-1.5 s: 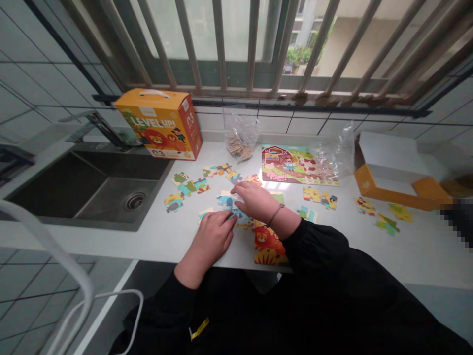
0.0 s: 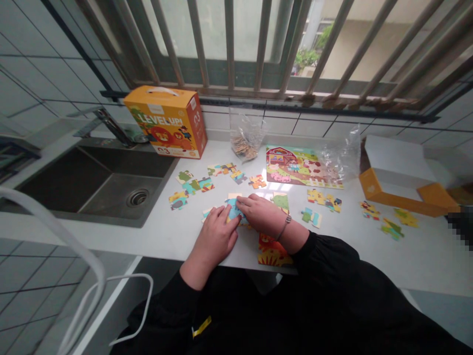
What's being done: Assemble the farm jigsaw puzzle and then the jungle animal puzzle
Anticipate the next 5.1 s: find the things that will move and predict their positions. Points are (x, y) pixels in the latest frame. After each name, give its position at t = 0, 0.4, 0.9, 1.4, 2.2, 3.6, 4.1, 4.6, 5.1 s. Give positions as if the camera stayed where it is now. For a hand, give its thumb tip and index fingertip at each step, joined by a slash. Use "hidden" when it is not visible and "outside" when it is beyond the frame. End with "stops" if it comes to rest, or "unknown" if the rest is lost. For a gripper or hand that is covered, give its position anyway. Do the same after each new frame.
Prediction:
cream puzzle piece with teal cloud: (207, 212) (207, 212) (217, 217) (212, 211) (241, 200) (240, 199) (216, 195) (220, 196) (224, 197)
left hand: (233, 230)/(241, 219) (233, 228)/(239, 218) (222, 222)/(220, 206) (212, 217)/(207, 209) (244, 198)/(240, 193) (236, 203)/(236, 196) (218, 198)/(217, 190) (222, 200)/(223, 191) (225, 204)/(230, 201)
right hand: (244, 212)/(236, 207) (244, 214)/(237, 209) (246, 213)/(238, 210) (258, 199)/(247, 198) (247, 216)/(246, 203) (253, 209)/(255, 197) (242, 220)/(240, 208) stops

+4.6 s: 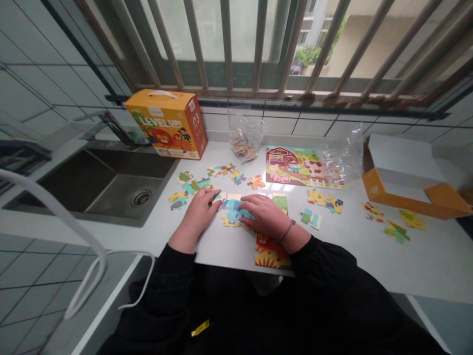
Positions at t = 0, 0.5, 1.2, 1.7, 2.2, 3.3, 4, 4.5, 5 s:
blue elephant puzzle section: (235, 212) (234, 212) (236, 212) (236, 212) (236, 212) (236, 212) (236, 212) (241, 212) (245, 212)
cream puzzle piece with teal cloud: (219, 197) (223, 198) hidden hidden hidden hidden hidden (231, 194) (231, 194)
green and light blue puzzle piece: (311, 219) (311, 219) (311, 217) (311, 216) (254, 208) (248, 205) stops
left hand: (220, 201)/(222, 192) (224, 205)/(229, 202) (226, 206)/(228, 200) (224, 206)/(227, 199) (224, 206)/(227, 200) (224, 207)/(227, 200) (225, 207)/(230, 201) (240, 217)/(246, 206) (241, 218)/(246, 208)
right hand: (240, 220)/(238, 209) (240, 221)/(238, 209) (270, 206)/(269, 202) (315, 225)/(313, 209) (264, 207)/(249, 198) (249, 210)/(244, 206) (247, 209)/(245, 209) (247, 214)/(250, 217) (250, 254)/(247, 234)

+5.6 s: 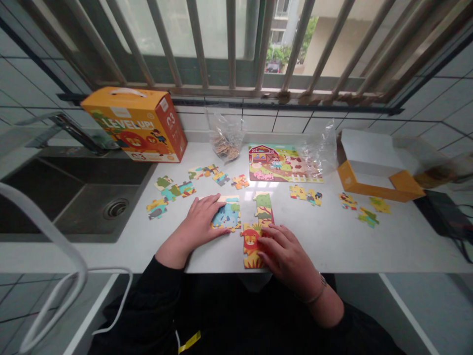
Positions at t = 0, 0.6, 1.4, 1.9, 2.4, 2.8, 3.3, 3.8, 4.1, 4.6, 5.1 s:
blue elephant puzzle section: (225, 214) (230, 210) (241, 211) (241, 210) (241, 211) (244, 211) (240, 219) (239, 218) (238, 217) (237, 217) (243, 212)
green and light blue puzzle piece: (234, 208) (237, 204) (250, 204) (250, 204) (250, 204) (252, 203) (249, 208) (248, 208) (248, 209) (247, 207) (250, 203)
left hand: (229, 230)/(226, 206) (231, 223)/(231, 203) (242, 221)/(242, 206) (243, 222)/(244, 206) (246, 223)/(247, 204) (247, 195)/(246, 193) (247, 196)/(248, 196) (246, 205)/(245, 198) (247, 204)/(246, 197) (245, 210)/(243, 198) (249, 202)/(247, 193)
right hand: (262, 252)/(258, 241) (262, 253)/(258, 244) (263, 251)/(258, 245) (263, 252)/(257, 244) (263, 252)/(258, 245) (258, 218)/(259, 213) (257, 218)/(255, 212) (256, 218)/(254, 216) (257, 217)/(255, 212) (256, 219)/(255, 213) (259, 214)/(257, 210)

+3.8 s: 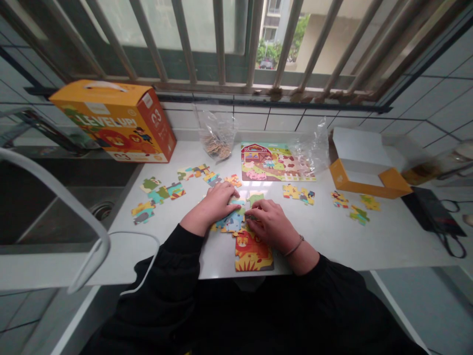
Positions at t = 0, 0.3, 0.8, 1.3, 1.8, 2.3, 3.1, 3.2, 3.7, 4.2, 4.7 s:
blue elephant puzzle section: (231, 220) (231, 219) (230, 220) (235, 215) (235, 214) (236, 214) (238, 214) (238, 214) (239, 214) (233, 208) (233, 208)
left hand: (238, 207)/(238, 200) (239, 206)/(238, 198) (238, 212)/(235, 199) (242, 203)/(240, 194) (244, 202)/(243, 198) (245, 201)/(243, 198) (244, 202)/(244, 197) (245, 202)/(245, 197) (245, 204)/(246, 198) (209, 212)/(208, 199) (211, 209)/(206, 197)

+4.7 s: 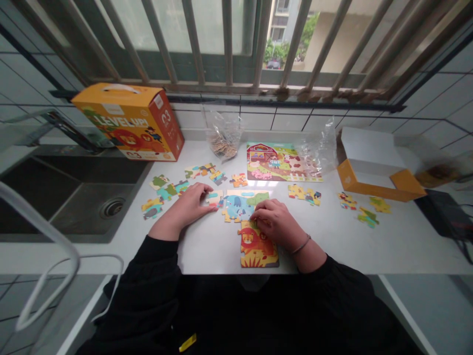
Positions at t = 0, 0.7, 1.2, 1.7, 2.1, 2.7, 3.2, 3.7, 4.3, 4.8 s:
cream puzzle piece with teal cloud: (214, 199) (222, 196) (223, 195) (224, 195) (224, 196) (234, 199) stops
gray, teal and yellow puzzle piece: (218, 177) (218, 177) (218, 177) (218, 177) (218, 177) (218, 177) (220, 180) (195, 211) (191, 207) (188, 204)
left hand: (216, 206)/(212, 194) (221, 205)/(224, 202) (224, 206)/(228, 200) (226, 208)/(229, 203) (228, 209)/(230, 203) (219, 183)/(214, 174) (220, 190)/(216, 181) (195, 221)/(193, 214) (200, 218)/(201, 212) (242, 240)/(245, 231)
right hand: (258, 219)/(252, 221) (258, 219)/(252, 221) (257, 219)/(252, 221) (257, 218)/(252, 220) (261, 217)/(255, 220) (263, 216)/(257, 218) (266, 214)/(261, 218) (270, 213)/(265, 219) (270, 214)/(264, 218) (277, 225)/(266, 221)

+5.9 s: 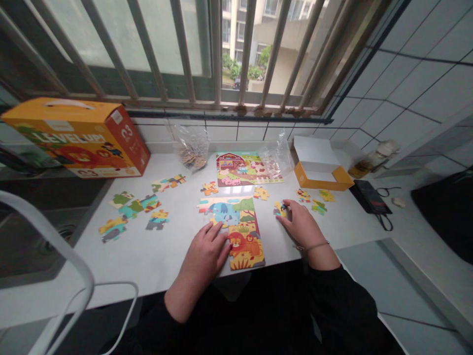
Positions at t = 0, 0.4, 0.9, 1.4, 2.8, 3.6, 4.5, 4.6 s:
yellow and red puzzle piece: (304, 195) (303, 196) (306, 195) (233, 230) (238, 235) (221, 233) (209, 226) (210, 226)
left hand: (228, 244)/(230, 237) (230, 245)/(231, 238) (223, 242)/(223, 244) (222, 243)/(224, 230) (229, 250)/(231, 244) (217, 239)/(220, 225) (205, 234)/(214, 227) (206, 234)/(215, 227)
right hand: (279, 216)/(281, 203) (300, 198)/(298, 199) (304, 200)/(312, 190) (250, 228)/(237, 215) (253, 241)/(251, 241) (251, 246)/(241, 239) (250, 246)/(243, 242) (251, 246)/(243, 242)

